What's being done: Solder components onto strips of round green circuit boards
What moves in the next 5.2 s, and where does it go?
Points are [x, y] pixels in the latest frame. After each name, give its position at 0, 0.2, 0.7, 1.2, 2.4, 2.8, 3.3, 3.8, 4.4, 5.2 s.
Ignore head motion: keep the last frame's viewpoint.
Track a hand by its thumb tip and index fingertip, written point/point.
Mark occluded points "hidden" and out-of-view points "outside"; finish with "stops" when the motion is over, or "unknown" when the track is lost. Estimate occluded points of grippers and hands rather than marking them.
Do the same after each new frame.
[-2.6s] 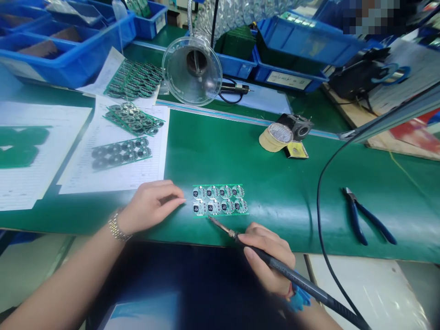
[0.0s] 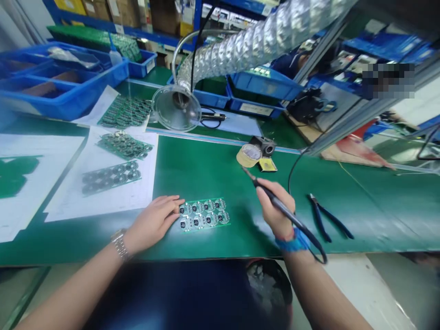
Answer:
black soldering iron: [276, 203] [270, 186] [242, 241] [244, 227] [233, 216] [233, 216] [233, 216] [235, 214] [236, 214] [239, 215]
thin solder wire: hidden hidden hidden hidden [189, 195] [189, 196] [190, 197] [188, 185] [189, 195] [187, 188]
left hand: [179, 213]/[178, 218] [178, 215]/[175, 221] [180, 238]/[181, 245] [183, 207]/[187, 209] [183, 193]/[183, 198] [184, 193]/[184, 198] [186, 194]/[185, 199] [182, 184]/[180, 189] [184, 191]/[182, 195] [182, 186]/[182, 191]
right hand: [259, 190]/[256, 182] [257, 171]/[257, 165] [228, 221]/[224, 213] [226, 211]/[221, 207] [217, 211]/[209, 206] [217, 211]/[209, 205] [217, 210]/[209, 206] [221, 210]/[212, 207] stops

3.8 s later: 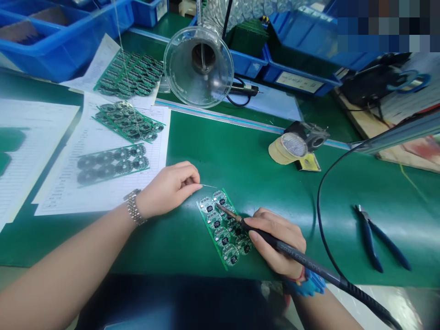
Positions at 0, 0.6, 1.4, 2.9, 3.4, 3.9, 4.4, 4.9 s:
black soldering iron: [281, 247] [283, 246] [287, 248] [296, 270] [302, 271] [300, 273] [305, 273] [328, 308]
thin solder wire: [208, 186] [208, 199] [206, 190] [215, 213] [215, 214] [217, 217] [218, 213] [226, 288]
left hand: [201, 185]/[197, 190] [202, 193]/[199, 197] [201, 188]/[200, 192] [208, 209]/[208, 214] [206, 211]/[208, 216] [210, 214]/[210, 218] [210, 211]/[214, 215] [219, 288]/[212, 296]
right hand: [255, 231]/[245, 226] [255, 231]/[245, 227] [256, 233]/[248, 226] [262, 252]/[254, 245] [268, 255]/[261, 248] [265, 254]/[257, 247] [269, 255]/[262, 247] [291, 288]/[284, 279]

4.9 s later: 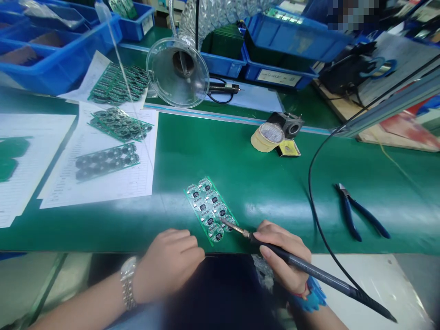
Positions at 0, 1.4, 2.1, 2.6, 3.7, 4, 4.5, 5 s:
black soldering iron: [290, 258] [282, 253] [284, 253] [296, 265] [299, 271] stops
thin solder wire: [209, 257] [208, 214] [212, 217] [199, 204] [213, 224] [215, 225] [217, 229] [218, 230]
left hand: [202, 255]/[198, 265] [202, 211]/[203, 215] [207, 214]/[207, 219] [195, 201]/[197, 203] [208, 225]/[207, 229] [211, 225]/[208, 229] [213, 230]/[210, 235] [217, 231]/[212, 236]
right hand: [264, 249]/[255, 240] [253, 240]/[246, 233] [254, 242]/[247, 233] [267, 253]/[259, 245] [266, 257]/[259, 250] [267, 257]/[259, 249] [270, 259]/[264, 252] [269, 259]/[262, 252]

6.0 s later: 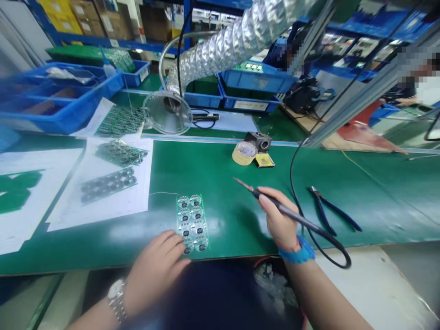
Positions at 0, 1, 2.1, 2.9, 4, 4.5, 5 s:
black soldering iron: hidden [275, 182] [274, 184] [267, 195] [240, 267] [240, 269] [264, 264]
thin solder wire: [165, 193] [165, 193] [165, 193] [165, 193] [209, 255] [196, 256] [191, 241]
strip of round green circuit boards: [192, 225] [167, 242] [122, 152] stops
strip of round green circuit boards: [109, 185] [109, 185] [114, 180] [193, 222] [190, 219] stops
left hand: [187, 255]/[188, 251] [144, 236]/[142, 235] [112, 196]/[108, 179] [186, 232]/[184, 208] [196, 250]/[199, 256] [179, 254]/[185, 251] [180, 239]/[182, 242]

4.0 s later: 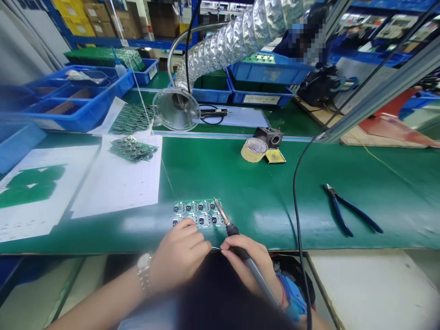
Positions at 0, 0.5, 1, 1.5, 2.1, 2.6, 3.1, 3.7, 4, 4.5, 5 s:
black soldering iron: [247, 260] [246, 263] [272, 259] [280, 261] [276, 259] [280, 259] [275, 257] [274, 256] [281, 253] [280, 247] [271, 253]
thin solder wire: [216, 248] [204, 248] [199, 235] [207, 231] [208, 230] [211, 228] [209, 228] [211, 228] [210, 228] [214, 229] [197, 226]
left hand: [204, 242]/[206, 248] [188, 245]/[193, 243] [188, 231]/[190, 234] [198, 229]/[200, 234] [199, 229]/[201, 233] [202, 227]/[203, 231] [200, 228]/[202, 231] [203, 227]/[203, 230] [202, 228]/[203, 230] [205, 228]/[207, 231] [188, 226]/[194, 226]
right hand: [228, 253]/[226, 246] [230, 255]/[225, 249] [255, 250]/[251, 236] [259, 252]/[249, 244] [254, 249]/[243, 241] [257, 250]/[247, 241] [251, 248]/[241, 241] [250, 247]/[241, 239] [257, 246]/[248, 238] [256, 239]/[248, 233] unknown

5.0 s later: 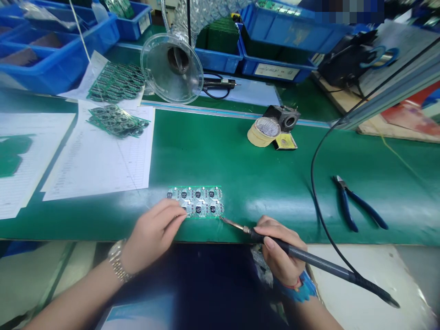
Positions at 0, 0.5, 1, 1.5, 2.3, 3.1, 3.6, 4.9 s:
black soldering iron: [281, 255] [271, 262] [270, 261] [269, 260] [264, 259] [274, 255] [272, 260] [251, 255]
thin solder wire: [193, 214] [194, 220] [195, 219] [196, 220] [194, 218] [165, 211] [181, 207] [184, 212]
left hand: [184, 216]/[191, 217] [184, 224]/[186, 226] [186, 223]/[188, 226] [187, 223]/[189, 224] [185, 222]/[187, 224] [161, 217]/[163, 218] [168, 214]/[177, 211] [176, 210]/[178, 214]

